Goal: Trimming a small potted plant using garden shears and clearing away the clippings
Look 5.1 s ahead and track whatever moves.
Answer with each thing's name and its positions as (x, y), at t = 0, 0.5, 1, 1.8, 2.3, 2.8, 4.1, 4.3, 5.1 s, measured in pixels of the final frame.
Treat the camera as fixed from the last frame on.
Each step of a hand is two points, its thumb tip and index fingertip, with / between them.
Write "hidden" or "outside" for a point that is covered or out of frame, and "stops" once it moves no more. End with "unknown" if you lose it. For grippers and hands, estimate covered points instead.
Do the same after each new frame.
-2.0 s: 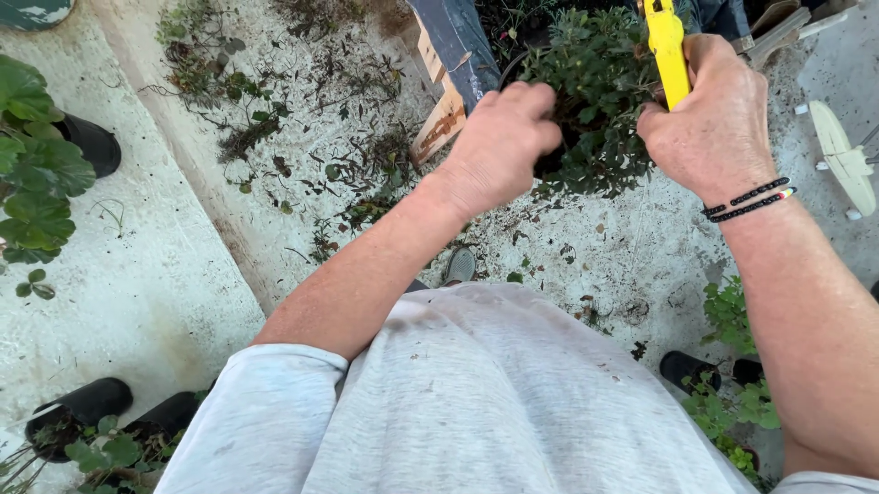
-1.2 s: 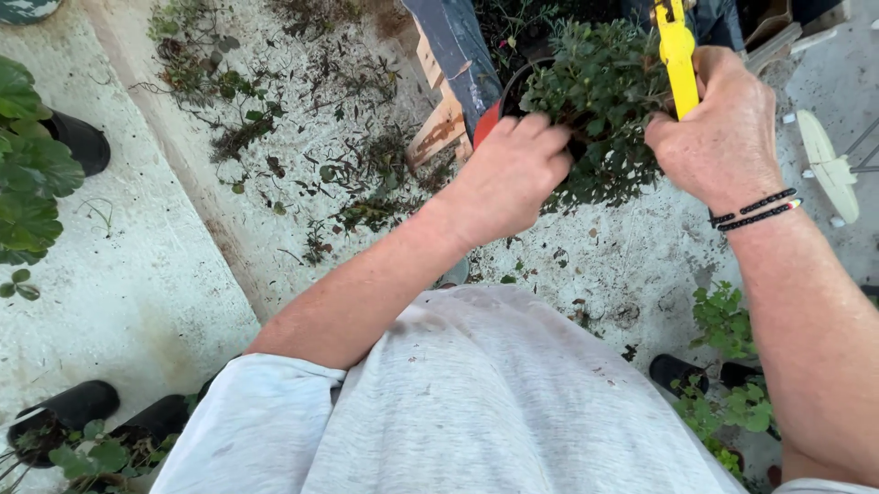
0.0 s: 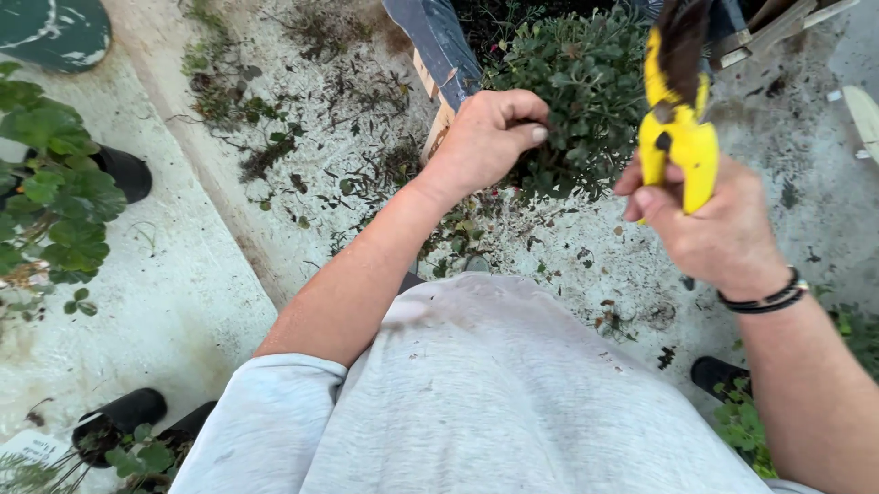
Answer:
yellow garden shears: (676, 130) (610, 97) (564, 68) (640, 68) (574, 61) (589, 38) (641, 201) (623, 217) (605, 203)
left hand: (545, 133)/(555, 131) (531, 134)/(542, 129) (501, 149)/(526, 146) (565, 109)/(558, 121) (546, 101)/(546, 117) (521, 168)/(553, 137) (509, 148)/(517, 148) (514, 147)/(515, 151) (510, 149)/(515, 156)
right hand: (636, 193)/(629, 173) (605, 158)/(603, 120) (568, 136)/(604, 85) (633, 146)/(615, 135) (581, 138)/(571, 126) (592, 129)/(559, 115) (659, 262)/(662, 269) (636, 268)/(651, 276) (612, 252)/(636, 270)

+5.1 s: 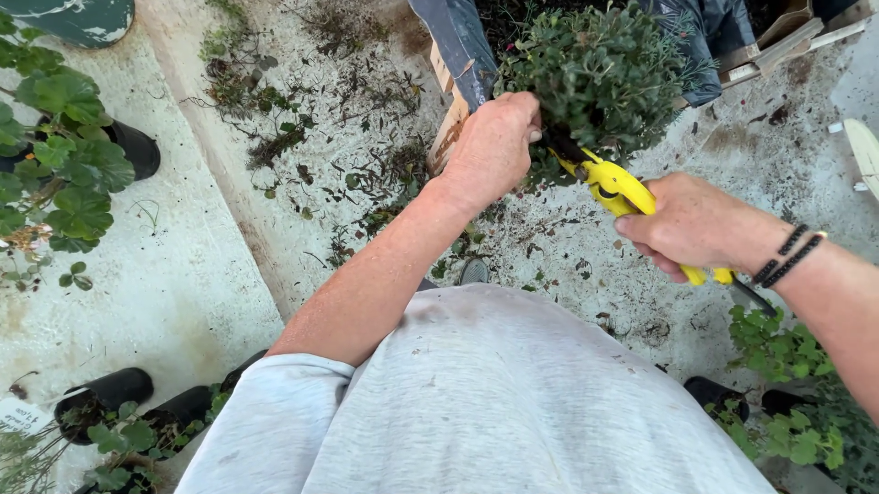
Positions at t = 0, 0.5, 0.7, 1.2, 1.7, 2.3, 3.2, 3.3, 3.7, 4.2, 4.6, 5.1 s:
yellow garden shears: (614, 185) (650, 95) (647, 76) (668, 70) (625, 218) (614, 205) (659, 91) (675, 106) (695, 134) (723, 92) (678, 107) (749, 51)
left hand: (523, 132)/(528, 138) (506, 114)/(515, 121) (434, 91)/(455, 95) (563, 131)/(571, 115) (547, 128)/(554, 122) (543, 137)/(547, 134) (539, 87)/(555, 90) (449, 20)/(468, 19) (519, 138)/(562, 137) (546, 168)/(592, 89) (528, 170)/(593, 90) (541, 176)/(601, 95)
right hand: (618, 233)/(641, 251) (627, 173)/(614, 161) (614, 152)/(599, 134) (629, 153)/(611, 131) (629, 274)/(615, 281) (620, 253)/(595, 269) (613, 169)/(599, 146) (630, 180)/(615, 160) (651, 206)/(632, 193) (650, 161)/(650, 145) (641, 169)/(629, 154) (671, 139)/(664, 122)

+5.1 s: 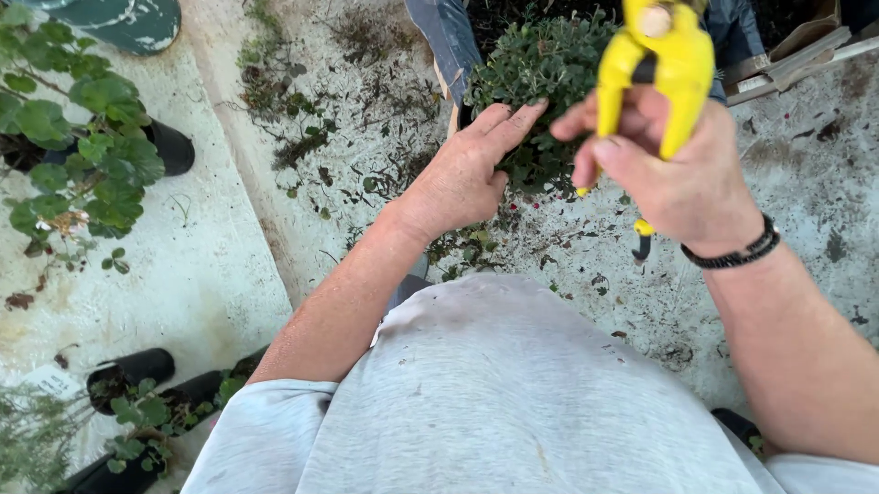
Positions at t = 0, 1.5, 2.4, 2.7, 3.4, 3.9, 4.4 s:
yellow garden shears: (658, 55) (646, 88) (624, 68) (636, 55) (648, 40) (649, 36) (640, 44)
left hand: (491, 180)/(542, 100) (510, 137)/(543, 109) (510, 151)/(521, 141) (543, 124)/(539, 122) (498, 114)/(525, 104) (542, 170)/(539, 163) (513, 147)/(535, 147)
right hand: (590, 144)/(580, 126) (597, 167)/(596, 157) (582, 151)/(573, 131) (593, 142)/(582, 116) (602, 127)/(587, 106) (607, 125)/(587, 101) (600, 133)/(586, 109)

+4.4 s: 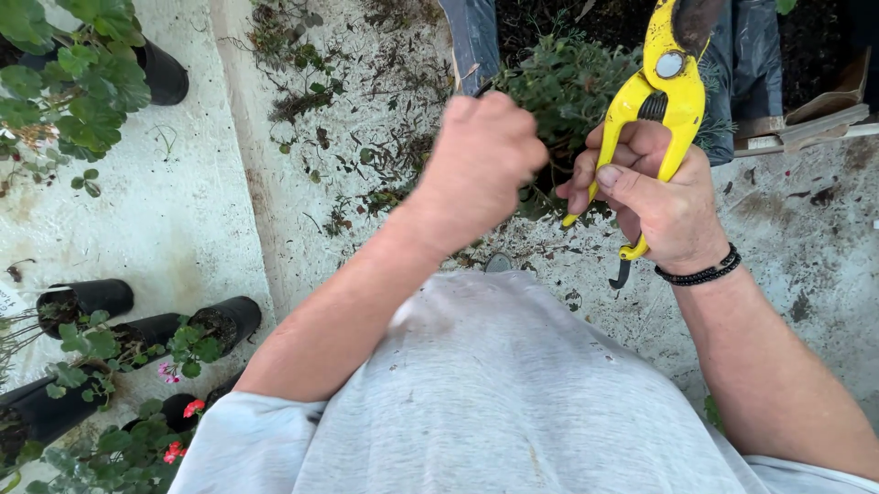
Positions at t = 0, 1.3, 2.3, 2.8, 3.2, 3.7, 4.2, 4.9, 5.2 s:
yellow garden shears: (662, 95) (670, 88) (668, 83) (660, 84) (664, 88) (671, 92) (688, 93) (818, 86) (686, 107)
small bushy plant in red pot: (570, 113) (570, 113) (570, 113) (570, 113) (570, 113) (570, 113) (570, 113) (570, 113) (559, 135)
left hand: (512, 167)/(534, 172) (509, 155)/(519, 147) (484, 145)/(511, 133) (534, 171)/(525, 158) (546, 177)/(535, 155) (531, 155)/(531, 145) (491, 128)/(506, 122) (449, 180)/(446, 123) (464, 166)/(463, 117)
right hand: (601, 177)/(593, 149) (607, 170)/(593, 142) (603, 166)/(589, 133) (595, 169)/(585, 136) (596, 174)/(584, 141) (603, 179)/(591, 147) (618, 179)/(604, 142) (705, 161)/(704, 137) (651, 174)/(651, 152)

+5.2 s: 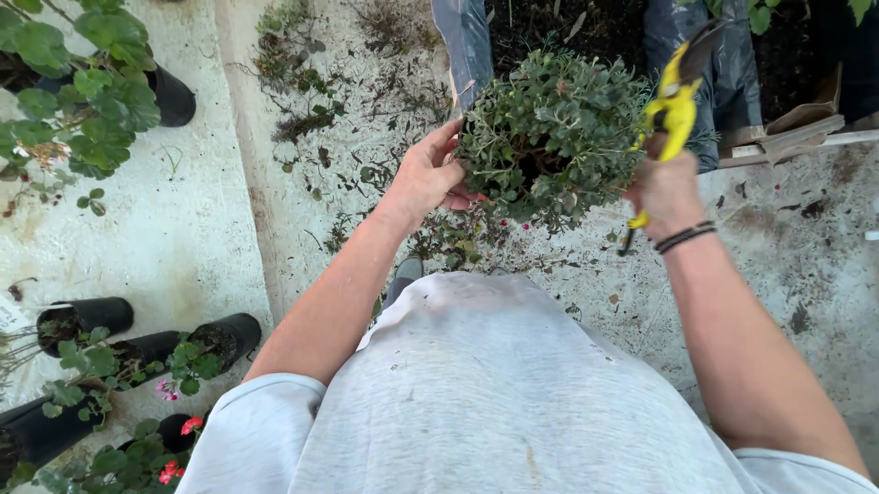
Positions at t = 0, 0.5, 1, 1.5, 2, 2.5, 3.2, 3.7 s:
yellow garden shears: (670, 113) (648, 136) (707, 179) (639, 187) (642, 136) (658, 137) (603, 271) (740, 133)
small bushy plant in red pot: (552, 140) (534, 148) (547, 134) (548, 139) (532, 134) (546, 130) (563, 129) (553, 130)
left hand: (463, 167)/(461, 123) (460, 128)/(483, 116) (467, 114)/(499, 101) (472, 129)/(497, 97) (459, 150)/(469, 71) (548, 165)/(505, 59) (528, 127)/(504, 60) (533, 148)/(501, 75)
right hand: (640, 176)/(639, 155) (608, 185)/(613, 175) (641, 220)/(646, 204) (587, 227)/(585, 229) (576, 196)/(578, 170) (597, 201)/(590, 181) (611, 313)/(616, 309) (708, 156)/(729, 152)

